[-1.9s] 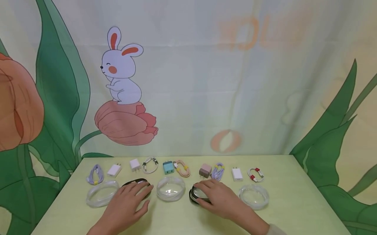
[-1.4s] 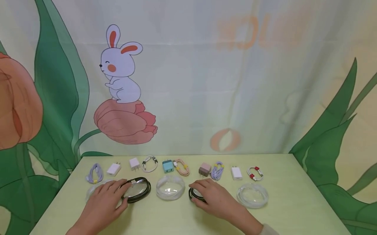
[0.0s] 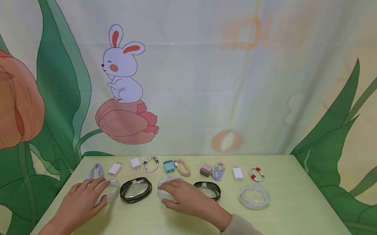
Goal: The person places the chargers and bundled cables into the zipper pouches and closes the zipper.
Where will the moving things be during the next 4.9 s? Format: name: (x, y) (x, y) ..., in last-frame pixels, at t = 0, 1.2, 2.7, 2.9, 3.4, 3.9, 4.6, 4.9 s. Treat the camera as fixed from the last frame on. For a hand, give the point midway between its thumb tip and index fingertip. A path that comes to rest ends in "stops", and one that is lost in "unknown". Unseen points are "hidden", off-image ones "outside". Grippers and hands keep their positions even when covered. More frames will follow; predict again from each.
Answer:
clear zipper pouch with white trim: (106, 192) (104, 193) (99, 197) (99, 197) (94, 200) (88, 202) stops
bundled purple cable with yellow tie: (96, 172) (96, 172) (96, 172) (96, 172) (96, 172) (95, 173) (100, 180) (100, 180)
left hand: (114, 182) (105, 190) (112, 187) (113, 187) (107, 190) (102, 192) stops
right hand: (159, 186) (135, 183) (119, 177) (118, 174) (109, 171) (104, 178) (107, 178) (109, 178)

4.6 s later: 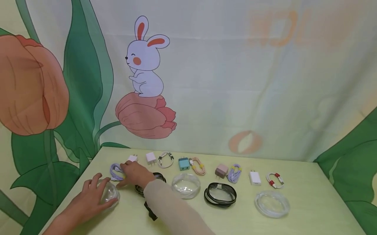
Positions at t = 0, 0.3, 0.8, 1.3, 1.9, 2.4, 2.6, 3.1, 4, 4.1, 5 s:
clear zipper pouch with white trim: (108, 195) (107, 194) (106, 194) (107, 193) (111, 192) (112, 191) (113, 190) (114, 188) (115, 191) stops
bundled purple cable with yellow tie: (117, 172) (116, 172) (116, 172) (120, 171) (126, 168) (129, 167) (127, 171) (122, 182) (120, 185) (119, 186) (115, 186)
right hand: (122, 170) (124, 171) (123, 170) (126, 168) (133, 167) (135, 165) (134, 169) (128, 179) (125, 180) stops

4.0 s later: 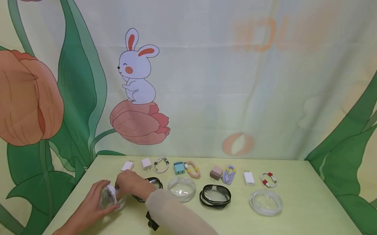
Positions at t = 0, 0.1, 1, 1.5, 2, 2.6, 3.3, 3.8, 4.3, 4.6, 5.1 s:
bundled purple cable with yellow tie: (115, 191) (114, 192) (111, 192) (112, 192) (116, 201) stops
white USB wall charger: (128, 166) (128, 166) (128, 166) (128, 166) (128, 166) (128, 166) (125, 172) (127, 175) stops
right hand: (121, 186) (120, 186) (121, 188) (121, 189) (119, 189) (130, 169) stops

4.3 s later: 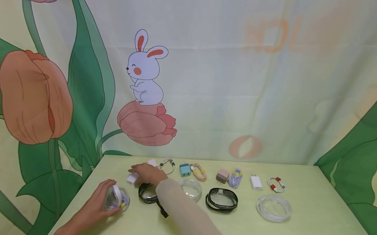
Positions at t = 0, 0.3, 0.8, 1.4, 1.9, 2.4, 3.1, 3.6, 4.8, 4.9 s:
white USB wall charger: (133, 178) (132, 178) (131, 178) (130, 178) (130, 175) (131, 178) (122, 191) (119, 196) stops
right hand: (134, 171) (135, 172) (134, 171) (136, 174) (137, 173) (135, 173) (128, 185) (130, 187) (128, 180) (129, 178)

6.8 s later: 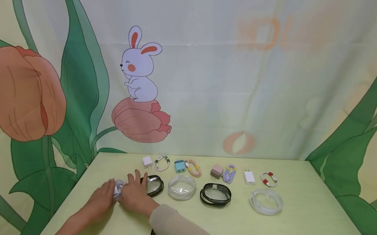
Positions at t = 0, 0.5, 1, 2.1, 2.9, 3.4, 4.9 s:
left hand: (120, 182) (120, 183) (117, 186) (119, 193) (126, 188) (127, 191) (125, 197)

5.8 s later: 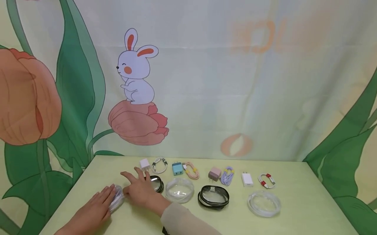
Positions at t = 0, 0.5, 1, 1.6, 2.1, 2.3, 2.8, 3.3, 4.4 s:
clear zipper pouch with white trim: (114, 198) (113, 198) (115, 199) (116, 200) (116, 195) (114, 194) (115, 190) (111, 187) (114, 186)
left hand: (121, 192) (118, 191) (119, 191) (124, 190) (125, 190) (126, 189) (126, 183) (118, 185) (126, 179)
right hand: (129, 187) (130, 185) (132, 185) (132, 186) (132, 186) (131, 186) (134, 182) (145, 178) (161, 173)

